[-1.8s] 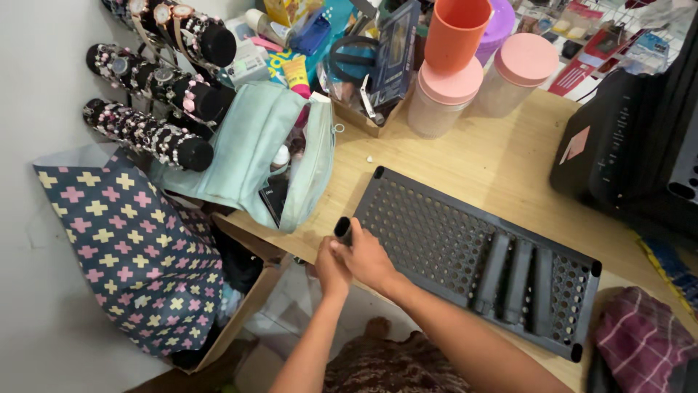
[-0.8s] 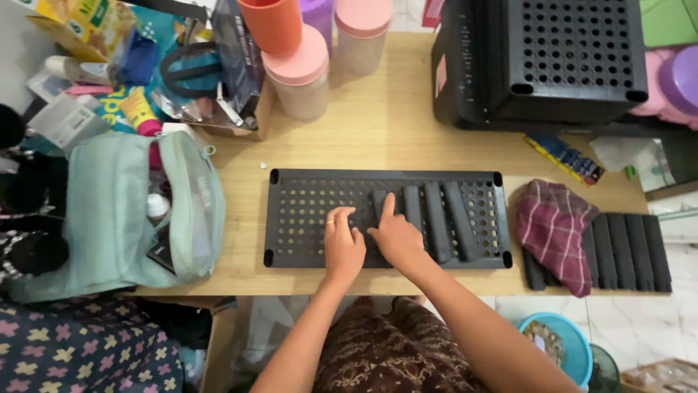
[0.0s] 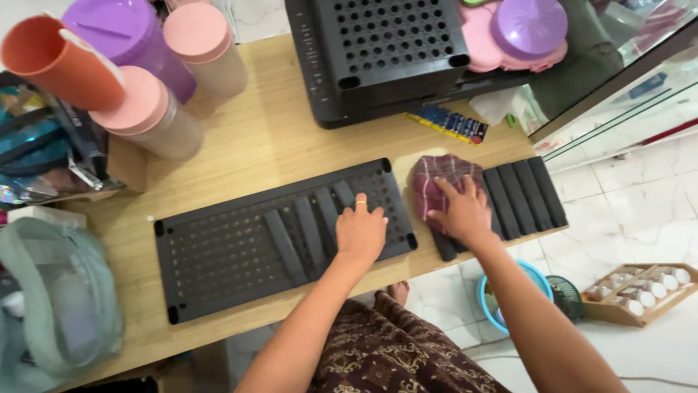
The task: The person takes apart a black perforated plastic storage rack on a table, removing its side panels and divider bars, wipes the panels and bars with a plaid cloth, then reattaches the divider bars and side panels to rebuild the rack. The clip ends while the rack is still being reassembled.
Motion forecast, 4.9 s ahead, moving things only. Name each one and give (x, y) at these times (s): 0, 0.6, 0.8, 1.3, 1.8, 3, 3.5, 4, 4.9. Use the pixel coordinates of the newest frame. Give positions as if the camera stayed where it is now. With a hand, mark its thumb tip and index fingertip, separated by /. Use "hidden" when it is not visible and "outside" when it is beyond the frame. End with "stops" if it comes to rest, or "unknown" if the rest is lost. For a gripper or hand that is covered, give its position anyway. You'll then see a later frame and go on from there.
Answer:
maroon plaid cloth: (442, 186) (450, 183) (458, 192) (432, 179) (423, 197) (419, 218) (464, 214) (559, 176) (505, 175)
black plastic bar: (346, 199) (355, 197) (367, 194) (426, 211) (411, 191) (376, 197) (396, 176) (436, 190) (449, 210)
left hand: (384, 222)/(377, 216) (384, 229)/(372, 201) (379, 211)/(371, 193) (426, 220)/(416, 204) (413, 217)/(407, 203) (371, 173)/(380, 173) (387, 159)/(394, 161) (450, 196)/(425, 180) (431, 197)/(406, 187)
right hand: (431, 217)/(439, 178) (451, 199)/(456, 169) (453, 187)/(457, 163) (428, 174)/(422, 172) (418, 195)/(416, 189) (405, 231)/(395, 210) (449, 203)/(442, 199) (567, 161)/(553, 154) (508, 161)/(493, 159)

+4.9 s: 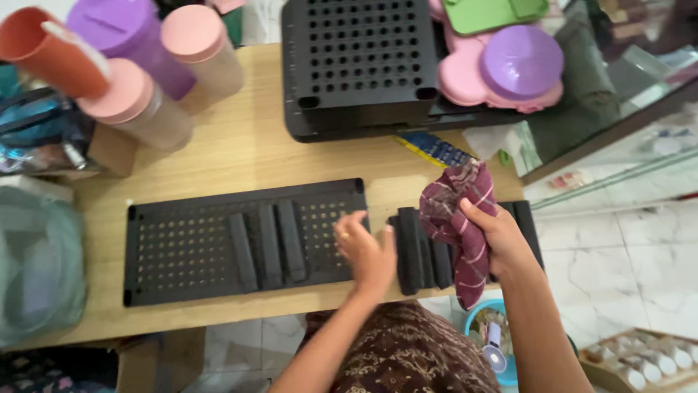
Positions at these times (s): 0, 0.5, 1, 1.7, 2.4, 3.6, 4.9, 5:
maroon plaid cloth: (460, 218) (386, 219) (333, 235) (306, 217) (346, 246) (516, 228) (339, 223) (323, 235)
black plastic bar: (270, 246) (270, 246) (270, 246) (270, 246) (270, 246) (270, 246) (270, 222) (302, 227)
black plastic bar: (291, 240) (287, 218) (320, 224) (299, 203) (313, 208) (438, 243) stops
left hand: (389, 228)/(364, 214) (300, 242)/(296, 216) (317, 226)/(321, 215) (286, 212)/(292, 199) (302, 200)/(313, 195) (445, 239)/(428, 220) (280, 233)/(261, 207) (299, 237)/(282, 211)
right hand: (466, 204)/(456, 199) (385, 205)/(379, 200) (325, 222)/(318, 219) (298, 222)/(295, 209) (330, 250)/(333, 227) (532, 210)/(522, 204) (337, 209)/(337, 204) (314, 218)/(317, 209)

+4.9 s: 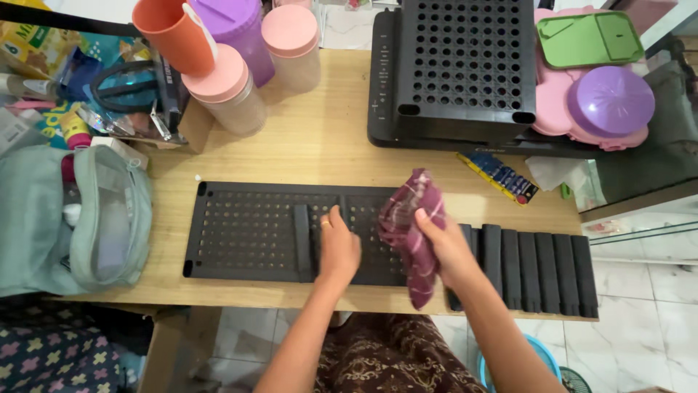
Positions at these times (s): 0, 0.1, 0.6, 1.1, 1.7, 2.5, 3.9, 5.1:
maroon plaid cloth: (414, 227) (396, 237) (371, 217) (397, 225) (480, 264) (628, 286) (383, 229) (351, 239)
black plastic bar: (303, 242) (303, 242) (303, 242) (303, 242) (303, 242) (303, 242) (300, 225) (339, 236)
black plastic bar: (340, 216) (369, 226) (357, 216) (377, 219) (440, 246) (531, 259) (520, 275) (520, 275)
left hand: (350, 228)/(338, 201) (368, 235)/(354, 207) (365, 217)/(357, 211) (373, 209)/(385, 207) (433, 211)/(437, 215) (545, 259)/(539, 226) (310, 240)/(284, 220) (337, 241)/(340, 221)
right hand: (418, 213)/(412, 209) (394, 219)/(390, 211) (370, 214)/(363, 203) (386, 228)/(388, 210) (470, 245)/(472, 238) (658, 269)/(635, 264) (387, 206)/(376, 208) (357, 205)/(348, 212)

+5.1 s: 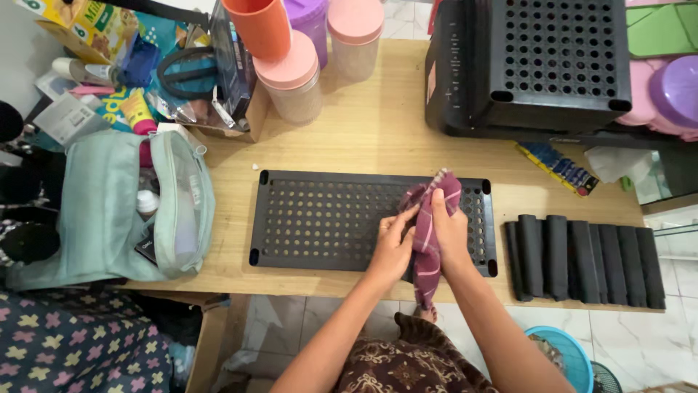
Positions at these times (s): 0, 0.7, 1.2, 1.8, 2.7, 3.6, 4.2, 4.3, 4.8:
maroon plaid cloth: (430, 227) (471, 257) (605, 290) outside outside (480, 191) (374, 205) (442, 202) (329, 176)
black perforated panel: (373, 223) (373, 223) (373, 223) (373, 223) (373, 223) (373, 223) (390, 213) stops
black plastic bar: (412, 224) (441, 196) (552, 227) (638, 250) (623, 252) stops
left hand: (414, 229)/(416, 209) (440, 198)/(449, 205) (561, 193)/(543, 186) (647, 242)/(636, 206) (631, 239)/(616, 207) (294, 205)/(288, 183) (288, 197)/(284, 181) (288, 199)/(284, 182) (278, 200)/(273, 189)
right hand: (438, 192)/(423, 199) (458, 227)/(456, 218) (617, 259)/(613, 247) outside outside (464, 194)/(486, 171) (370, 233)/(367, 205) (436, 221)/(451, 189) (309, 188)/(316, 165)

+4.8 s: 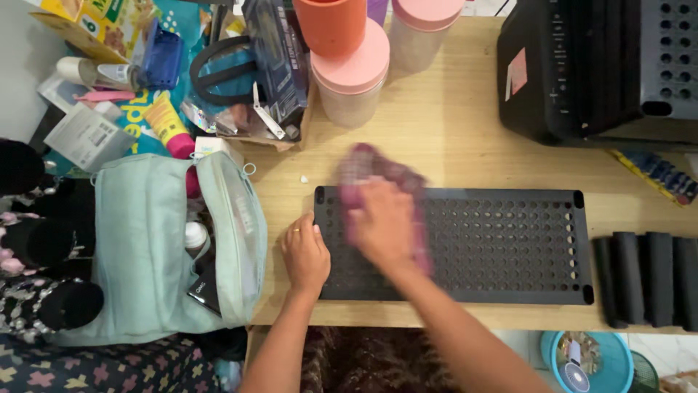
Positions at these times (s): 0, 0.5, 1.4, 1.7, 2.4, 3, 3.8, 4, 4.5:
maroon plaid cloth: (380, 202) (518, 224) (331, 226) (463, 242) (467, 258) (547, 268) (533, 256) (533, 241) (521, 220)
black perforated panel: (449, 245) (443, 243) (443, 245) (442, 245) (445, 249) (430, 249) (433, 251) (435, 249) (438, 243)
left hand: (318, 227)/(311, 214) (311, 226)/(307, 215) (297, 226)/(285, 215) (318, 225)/(300, 210) (324, 227)/(320, 207) (490, 245)/(486, 215) (487, 248)/(487, 216) (491, 249)/(486, 217) (408, 262)/(398, 230)
right hand: (356, 217)/(363, 188) (502, 229)/(514, 205) (312, 248)/(310, 215) (457, 269)/(464, 235) (464, 288)/(465, 263) (530, 285)/(547, 258) (515, 277)/(530, 247) (508, 245)/(524, 217) (499, 220)/(514, 191)

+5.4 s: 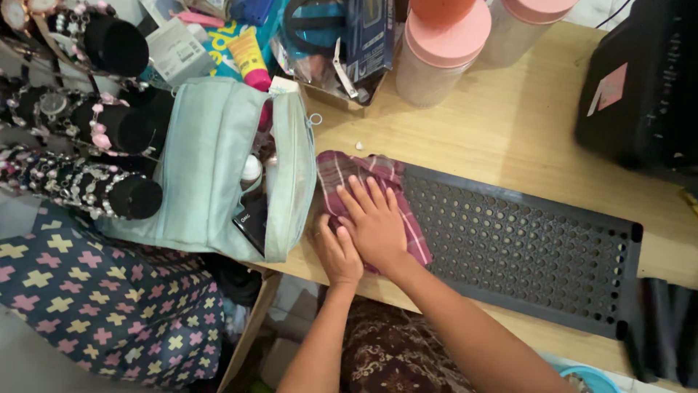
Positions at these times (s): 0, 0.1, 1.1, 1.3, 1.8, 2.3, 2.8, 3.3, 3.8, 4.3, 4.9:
maroon plaid cloth: (369, 205) (375, 214) (396, 229) (512, 254) (607, 260) (409, 177) (597, 225) (434, 232) (620, 283) (403, 269) (579, 324)
black perforated panel: (485, 246) (493, 246) (496, 241) (493, 242) (501, 244) (515, 247) (502, 241) (505, 245) (504, 245) (506, 248) (499, 254)
left hand: (343, 227)/(328, 212) (343, 226)/(326, 212) (350, 224)/(345, 210) (354, 224)/(354, 205) (403, 217)/(396, 187) (398, 216)/(390, 180) (399, 209)/(388, 180) (397, 212)/(389, 183) (391, 204)/(392, 183) (383, 190)/(382, 193) (395, 216)/(389, 194)
right hand: (341, 221)/(341, 189) (352, 232)/(350, 199) (375, 243)/(380, 211) (497, 270)/(509, 241) (585, 257)/(613, 239) (390, 182)/(395, 151) (578, 210)/(608, 191) (410, 237)/(423, 207) (591, 275)/(626, 258) (364, 290)/(365, 253) (568, 333)/(579, 303)

